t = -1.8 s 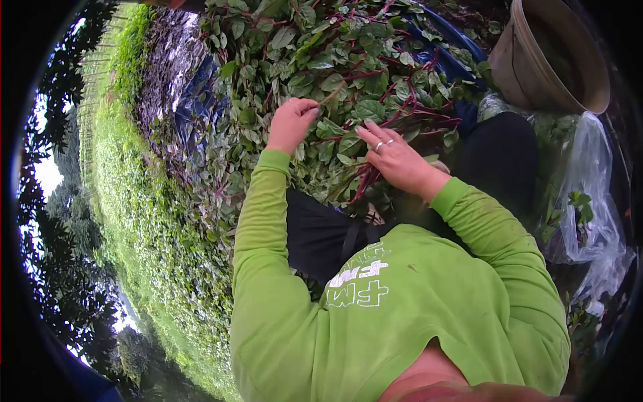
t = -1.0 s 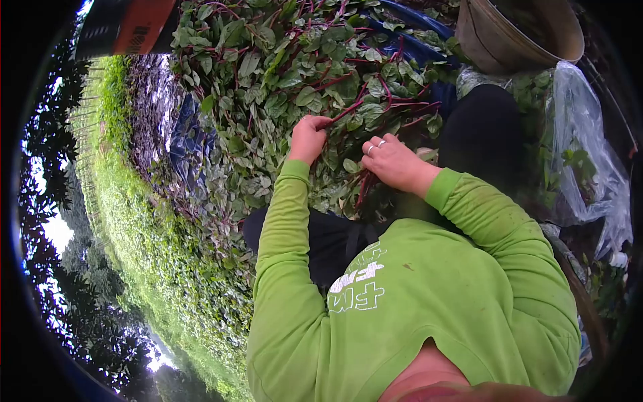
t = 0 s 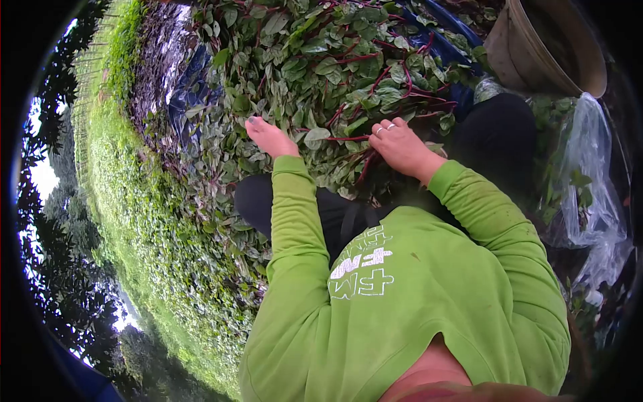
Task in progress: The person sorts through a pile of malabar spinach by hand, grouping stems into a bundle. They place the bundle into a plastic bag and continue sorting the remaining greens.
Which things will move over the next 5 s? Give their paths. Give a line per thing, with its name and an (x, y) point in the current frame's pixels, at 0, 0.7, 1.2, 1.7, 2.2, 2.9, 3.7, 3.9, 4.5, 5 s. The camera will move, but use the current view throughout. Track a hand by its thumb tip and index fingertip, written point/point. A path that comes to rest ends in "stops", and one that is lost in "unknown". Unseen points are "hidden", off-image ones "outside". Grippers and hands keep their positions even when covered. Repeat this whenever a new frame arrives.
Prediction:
bundle of red-stemmed malabar spinach: (370, 153) (364, 164) (364, 160) (371, 159) (372, 147) (377, 156) (368, 144) (370, 149) (372, 167) (371, 157)
leafy red spinach stem: hidden hidden hidden hidden hidden hidden hidden hidden (360, 58) (336, 40)
left hand: (249, 121)/(253, 116) (324, 128)/(321, 120) (348, 126)/(344, 104) (357, 97)/(360, 87) (350, 85)/(347, 78) (409, 88)/(404, 75) (342, 127)/(351, 118) (358, 132)/(357, 132) (383, 116)/(400, 87) (324, 73)/(332, 63)
right hand: (380, 147)/(379, 144) (375, 156)/(371, 153) (370, 147)/(365, 140) (375, 150)/(371, 146) (379, 139)/(379, 135) (384, 154)/(384, 148) (379, 137)/(376, 132) (377, 143)/(375, 139) (380, 152)/(378, 150) (379, 150)/(373, 140)

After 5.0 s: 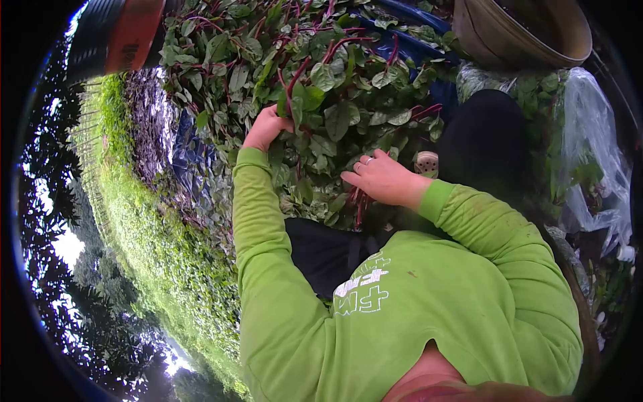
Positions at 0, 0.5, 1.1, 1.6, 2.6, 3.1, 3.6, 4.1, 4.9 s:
bundle of red-stemmed malabar spinach: (360, 195) (357, 187) (355, 187) (349, 182) (341, 192) (348, 181) (342, 179) (346, 174) (370, 206)
leafy red spinach stem: (297, 80) (270, 96) (262, 104) (341, 157) hidden hidden hidden hidden hidden
left hand: (293, 123)/(299, 108) (265, 119)/(264, 115) (259, 126)/(259, 118) (328, 166)/(334, 158) (317, 191)/(329, 180) (229, 203)/(225, 196) (328, 198)/(326, 195) (293, 191)/(247, 189) (364, 195)/(358, 182)
right hand: (366, 186)/(358, 178) (368, 176)/(360, 172) (365, 177)/(362, 172) (355, 170)/(352, 165) (364, 174)/(342, 174) (363, 169)/(350, 167) (374, 163)/(353, 155) (371, 162)/(353, 156) (350, 202)/(332, 162)

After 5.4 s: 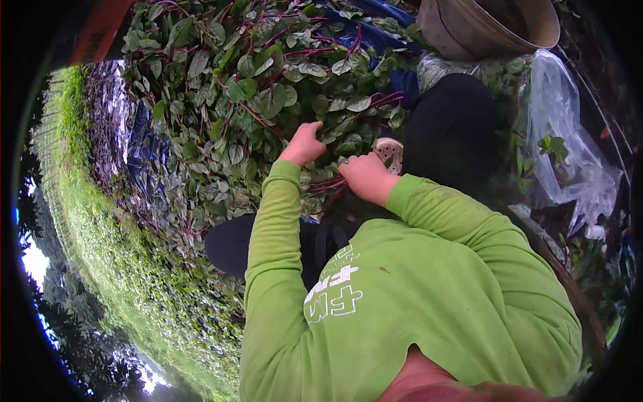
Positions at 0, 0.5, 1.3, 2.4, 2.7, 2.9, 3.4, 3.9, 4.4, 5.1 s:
bundle of red-stemmed malabar spinach: (332, 185) (339, 185) hidden (314, 183) (308, 164) (314, 141) (313, 143) (309, 147) (306, 152) (323, 152)
left hand: (321, 145)/(321, 123) (346, 115)/(343, 105) (327, 148)/(326, 144) (285, 165)/(284, 147) (270, 122)/(271, 114) (263, 75)/(253, 70) (260, 119)/(249, 112) (220, 140)/(218, 129) (250, 133)/(257, 127) (276, 125)/(280, 121)
right hand: (353, 179)/(346, 170) (347, 182)/(345, 181) (379, 44)/(366, 32) (319, 157)/(313, 156) (321, 145)/(305, 145) (323, 125)/(314, 127) (317, 126)/(309, 124) (324, 128)/(306, 127) (308, 132)/(304, 131) (335, 134)/(327, 132)

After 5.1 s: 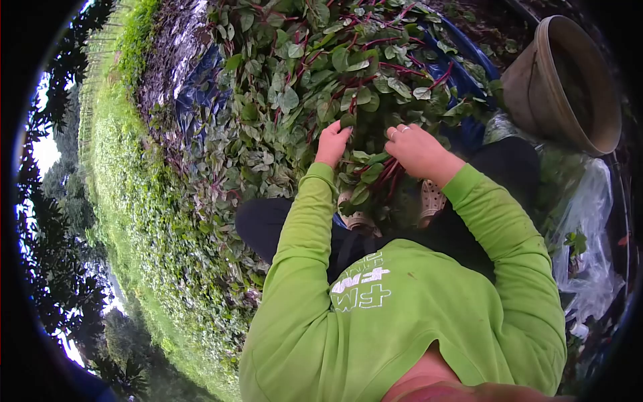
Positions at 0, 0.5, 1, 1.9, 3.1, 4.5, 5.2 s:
bundle of red-stemmed malabar spinach: (388, 169) (386, 169) (385, 166) (387, 165) (382, 160) stops
left hand: (350, 125)/(353, 122) (370, 133)/(375, 130) (360, 93)/(350, 86) (273, 97)/(257, 94) (347, 107)/(345, 96) (349, 89)/(343, 76) (331, 73)/(334, 64)
right hand: (404, 157)/(398, 152) (389, 151)/(386, 146) (397, 151)/(393, 147) (400, 152)/(394, 145) (397, 148)/(385, 138) (389, 143)/(383, 136) (389, 145)/(381, 138)

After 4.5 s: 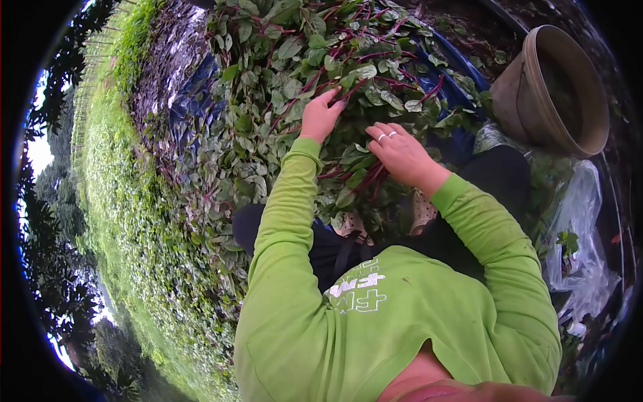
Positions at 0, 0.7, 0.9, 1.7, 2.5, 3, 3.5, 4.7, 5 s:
bundle of red-stemmed malabar spinach: (374, 171) (372, 172) (374, 170) (372, 177) (374, 157) (367, 174) (370, 173) (371, 169) (372, 168)
leafy red spinach stem: hidden hidden hidden hidden (352, 62) (339, 76) hidden hidden hidden
left hand: (344, 102)/(338, 89) (327, 86)/(330, 77) (327, 81)/(329, 78) (320, 106)/(323, 96) (319, 75)/(313, 65) (314, 105)/(316, 90) (306, 93)/(305, 87) (354, 144)/(356, 143) (336, 96)/(336, 85)
right hand: (382, 154)/(377, 147) (383, 156)/(375, 149) (382, 154)/(378, 149) (381, 160)/(353, 150) (386, 144)/(378, 135) (367, 155)/(365, 147) (379, 158)/(368, 151) (388, 160)/(378, 148) (385, 157)/(377, 146)

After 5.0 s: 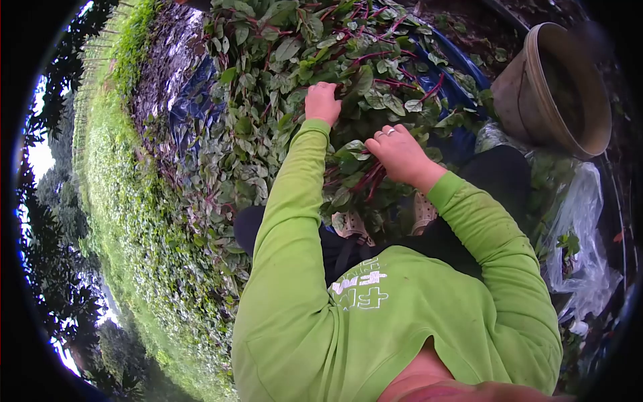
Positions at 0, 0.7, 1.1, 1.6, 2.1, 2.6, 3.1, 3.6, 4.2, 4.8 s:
bundle of red-stemmed malabar spinach: (372, 171) (375, 172) (371, 173) (373, 176) (370, 182) (372, 180) (370, 181) (372, 173) (373, 178) (370, 186)
leafy red spinach stem: hidden hidden (344, 94) (339, 90) (366, 108) hidden hidden hidden hidden hidden
leafy red spinach stem: hidden hidden hidden hidden hidden hidden hidden hidden (315, 26) (301, 75)
left hand: (335, 98)/(335, 86) (348, 78)/(346, 78) (232, 97)/(218, 96) (322, 104)/(319, 100) (346, 124)/(342, 118) (342, 101)/(340, 90) (349, 141)/(355, 136) (365, 135)/(367, 138) (305, 41)/(305, 35) (297, 93)/(295, 87)
right hand: (384, 160)/(376, 149) (387, 159)/(378, 148) (386, 160)/(376, 150) (382, 161)/(376, 155) (370, 163)/(366, 154) (385, 168)/(371, 153) (383, 169)/(368, 151) (389, 166)/(381, 152) (386, 164)/(377, 155) (379, 169)/(370, 160)

